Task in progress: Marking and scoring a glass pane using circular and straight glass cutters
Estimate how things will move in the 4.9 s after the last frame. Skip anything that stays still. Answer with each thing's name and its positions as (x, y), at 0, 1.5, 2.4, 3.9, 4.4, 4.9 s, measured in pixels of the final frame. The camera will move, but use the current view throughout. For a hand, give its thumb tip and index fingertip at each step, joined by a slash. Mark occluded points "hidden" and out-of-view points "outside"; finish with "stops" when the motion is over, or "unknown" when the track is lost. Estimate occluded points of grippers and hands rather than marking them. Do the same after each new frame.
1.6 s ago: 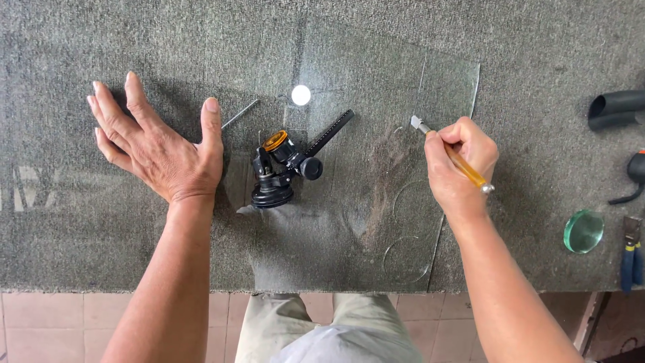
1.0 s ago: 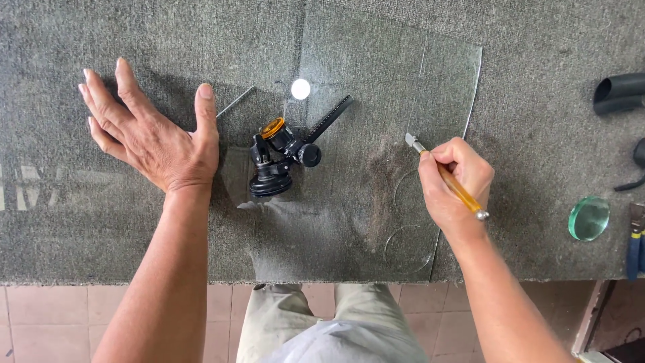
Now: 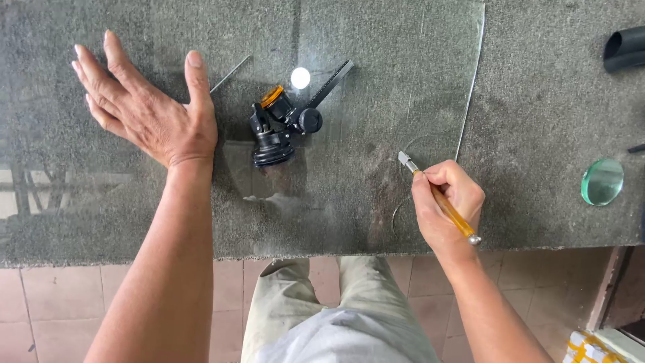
yellow-handled glass cutter: (441, 200) (479, 271) (431, 31) (396, 294) (406, 293) (431, 293)
large glass pane: (202, 126) (202, 126) (122, 127) (174, 144) (190, 139) (137, 148)
left hand: (195, 53)/(108, 36) (218, 272)/(207, 284) (287, 281)/(285, 285) (318, 254)/(337, 262) (315, 252)/(336, 260) (334, 246)/(357, 266)
right hand: (419, 174)/(426, 194) (469, 264)/(458, 261) (445, 37)/(443, 9) (375, 277)/(388, 295) (389, 279)/(394, 302) (419, 273)/(415, 294)

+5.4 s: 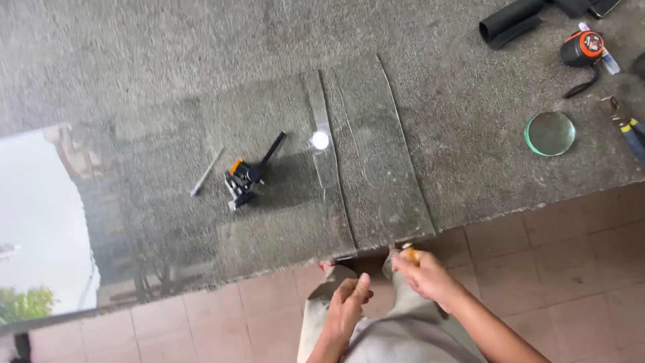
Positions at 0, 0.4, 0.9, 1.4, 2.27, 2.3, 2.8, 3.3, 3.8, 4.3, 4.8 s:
yellow-handled glass cutter: (413, 258) (512, 174) (494, 171) (465, 172) (454, 198) (454, 199) (434, 206) (419, 219) (435, 206) (426, 169) (595, 129)
clear glass disc: hidden hidden hidden hidden hidden hidden hidden hidden hidden (418, 255) (468, 171)
left hand: (364, 277)/(369, 294) (412, 245)/(415, 254) (403, 248)/(408, 255) (405, 238)/(408, 240) (401, 237)/(406, 240) (401, 237)/(406, 239) (406, 245)/(411, 247) (406, 245)/(409, 245) (406, 247)/(404, 244) (416, 264)/(415, 259) (475, 180)/(465, 182)
right hand: (400, 259)/(401, 275) (501, 164)/(483, 177) (470, 188)/(470, 191) (446, 195)/(443, 190) (431, 212)/(446, 206) (431, 212)/(446, 206) (414, 218)/(427, 213) (398, 233)/(409, 226) (416, 216)/(422, 217) (432, 166)/(397, 166) (556, 134)/(554, 140)

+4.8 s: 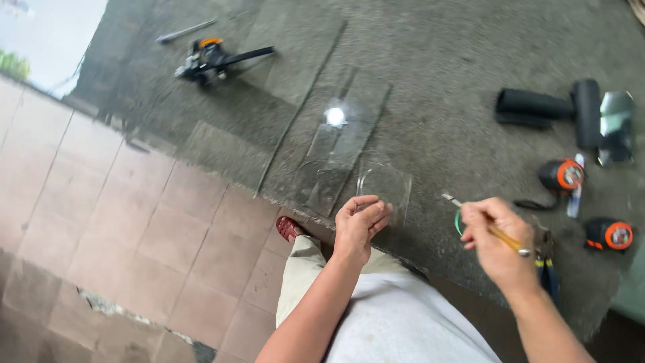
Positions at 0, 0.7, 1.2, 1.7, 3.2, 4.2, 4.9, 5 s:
yellow-handled glass cutter: (492, 229) (440, 254) (428, 266) (438, 301) outside outside (526, 300) (542, 289)
clear glass disc: (383, 194) (396, 199) (401, 202) (400, 228) (420, 345) (465, 251) (483, 227) (486, 215)
left hand: (381, 204)/(375, 201) (377, 200)/(372, 180) (395, 201)/(391, 171) (392, 215)/(390, 214) (425, 341)/(424, 333) (469, 242)/(470, 236) (467, 225)/(470, 214) (480, 213)/(476, 191)
right hand: (463, 211)/(459, 216) (429, 235)/(431, 241) (417, 245)/(423, 254) (434, 308)/(437, 306) outside outside/(380, 362) (507, 307)/(502, 296) (520, 294)/(513, 287)

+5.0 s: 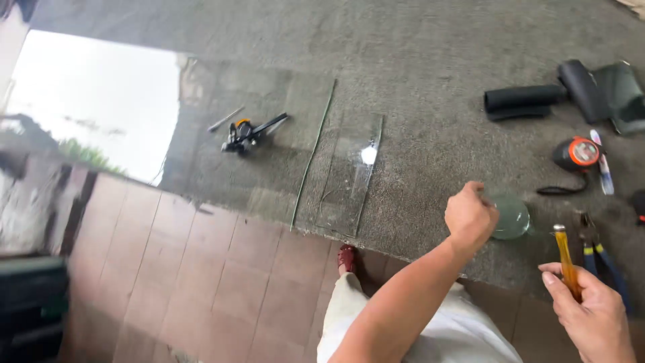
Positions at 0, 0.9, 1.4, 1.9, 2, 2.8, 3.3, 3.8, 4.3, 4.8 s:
yellow-handled glass cutter: (567, 266) (361, 94) (367, 158) (377, 205) (372, 207) (374, 223) (337, 212) (338, 216) (363, 201) (446, 194)
glass strip: (349, 173) (350, 181) (351, 185) (345, 188) (344, 186) (343, 188) (341, 197) (339, 198) (345, 205) (350, 190)
clear glass disc: (494, 205) (498, 192) (500, 185) stops
left hand: (485, 204)/(478, 185) (308, 271)/(301, 272) (328, 238)/(328, 243) (331, 236)/(333, 242) (332, 236)/(333, 242) (331, 237)/(334, 241) (328, 243)/(333, 247) (327, 243)/(332, 244) (329, 257)/(333, 256) (353, 244)/(353, 242)
right hand: (545, 275)/(539, 270) (363, 122)/(373, 111) (358, 168)/(363, 176) (356, 214)/(358, 211) (353, 216)/(355, 214) (353, 224)/(365, 226) (318, 218)/(328, 218) (321, 221)/(330, 220) (371, 196)/(342, 184) (422, 178)/(423, 194)

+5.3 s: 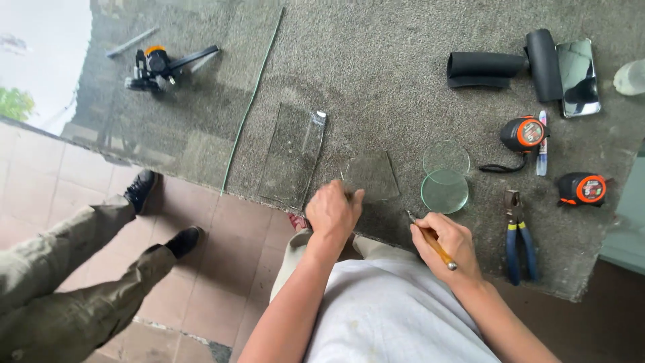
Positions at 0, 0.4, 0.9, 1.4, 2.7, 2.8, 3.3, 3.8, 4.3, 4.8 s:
yellow-handled glass cutter: (433, 243) (416, 222) (408, 223) (409, 241) outside outside outside outside outside outside
clear glass disc: (369, 177) (368, 180) (370, 179) (372, 184) (372, 334) (386, 340) (392, 353) (393, 356) (398, 291) (449, 166)
left hand: (359, 193)/(343, 194) (355, 183)/(345, 162) (362, 178)/(351, 156) (364, 178)/(351, 154) (377, 328)/(374, 320) (385, 336)/(383, 327) (396, 357)/(393, 350) (403, 357)/(397, 349) (392, 279)/(389, 278) (436, 168)/(437, 165)
right hand: (414, 225)/(417, 226) (399, 205)/(403, 210) (392, 203)/(399, 210) (393, 219)/(400, 227) outside outside outside outside outside unknown

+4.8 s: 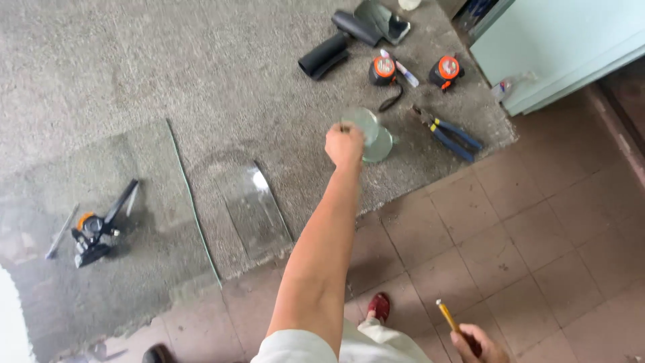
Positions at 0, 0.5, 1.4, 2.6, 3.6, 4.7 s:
yellow-handled glass cutter: (466, 316) (441, 319) (427, 160) (407, 164) (259, 185) (290, 228)
glass strip: (254, 212) (254, 212) (254, 212) (254, 212) (264, 232) (261, 235)
stack of green glass discs: (375, 144) (375, 144) (385, 150) (260, 68) (257, 104) (257, 104)
left hand: (353, 133)/(353, 131) (355, 140)/(341, 117) (392, 168)/(382, 132) (292, 70)/(247, 54) (279, 262)/(285, 267) (274, 264)/(278, 264)

